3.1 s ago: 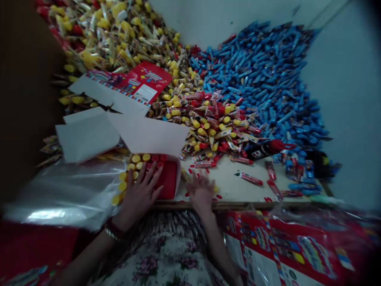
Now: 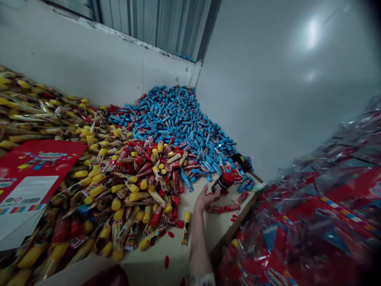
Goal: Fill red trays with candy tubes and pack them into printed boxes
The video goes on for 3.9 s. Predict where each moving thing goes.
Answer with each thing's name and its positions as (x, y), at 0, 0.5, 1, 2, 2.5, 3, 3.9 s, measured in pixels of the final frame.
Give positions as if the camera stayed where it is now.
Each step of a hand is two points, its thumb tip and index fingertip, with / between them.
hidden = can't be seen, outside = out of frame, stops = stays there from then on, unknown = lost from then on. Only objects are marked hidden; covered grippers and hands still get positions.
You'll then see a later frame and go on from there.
blue candy tube: hidden hidden hidden (173, 237) (173, 231) outside hidden
blue candy tube: hidden hidden hidden hidden (187, 223) (182, 238) outside

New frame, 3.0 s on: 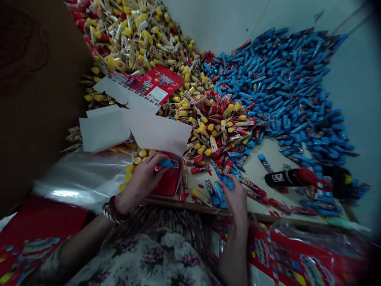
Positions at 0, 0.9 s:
blue candy tube: (223, 177) (198, 171)
right hand: (218, 179)/(223, 174) (199, 172)/(194, 167)

